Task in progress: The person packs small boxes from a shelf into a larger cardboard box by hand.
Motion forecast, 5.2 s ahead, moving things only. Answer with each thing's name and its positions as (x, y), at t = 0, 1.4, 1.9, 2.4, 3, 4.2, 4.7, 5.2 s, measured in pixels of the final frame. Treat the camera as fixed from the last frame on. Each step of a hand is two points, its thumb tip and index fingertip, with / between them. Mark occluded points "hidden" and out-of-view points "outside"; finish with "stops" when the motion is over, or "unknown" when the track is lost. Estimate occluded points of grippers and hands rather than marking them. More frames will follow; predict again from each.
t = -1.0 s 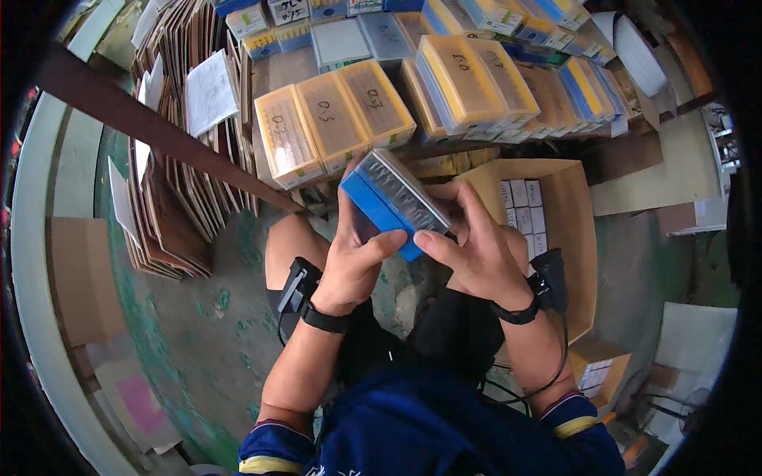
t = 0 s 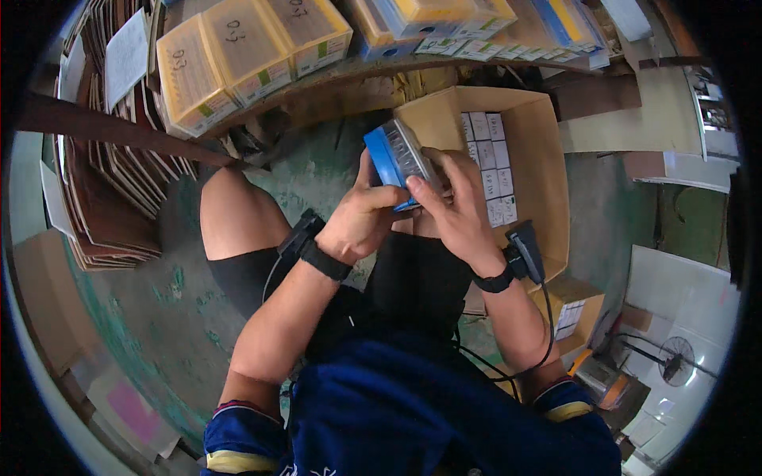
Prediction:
blue drill bit case with clear lid: (401, 162) (420, 150) (418, 166) (401, 177) (400, 178) (405, 180) (407, 171) (422, 173)
left hand: (406, 196)/(394, 145) (434, 182)/(411, 128) (417, 178)/(392, 133) (399, 202)/(384, 131) (394, 199)/(393, 132) (404, 203)/(401, 135) (412, 185)/(395, 129) (432, 194)/(406, 120)
right hand: (412, 183)/(420, 158) (419, 197)/(443, 143) (427, 206)/(449, 152) (430, 207)/(423, 159) (461, 182)/(450, 149) (445, 198)/(440, 160) (434, 203)/(435, 159) (413, 228)/(446, 149)

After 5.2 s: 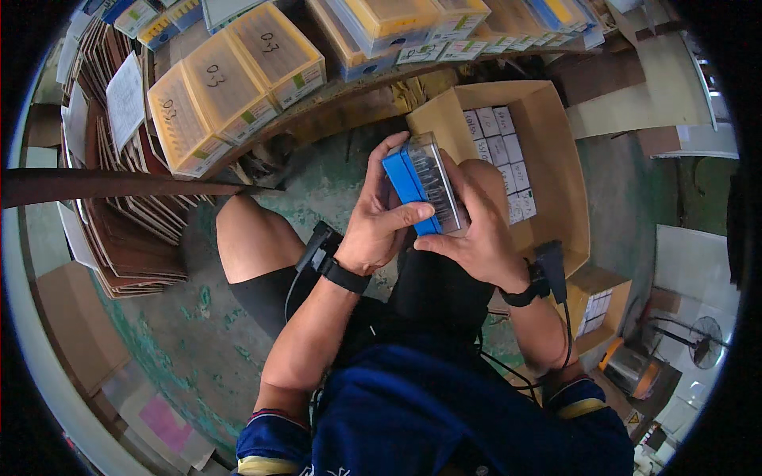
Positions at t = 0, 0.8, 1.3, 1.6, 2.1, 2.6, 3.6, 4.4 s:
left hand: (434, 207)/(403, 133) (434, 220)/(407, 137) (442, 202)/(414, 142) (419, 175)/(410, 138) (395, 162)/(410, 127) (418, 204)/(405, 135) (392, 179)/(387, 144) (392, 203)/(401, 150)
right hand: (419, 241)/(446, 158) (438, 233)/(445, 161) (426, 233)/(444, 160) (416, 233)/(436, 158) (434, 224)/(439, 148) (430, 231)/(452, 144) (407, 222)/(428, 138) (443, 223)/(463, 142)

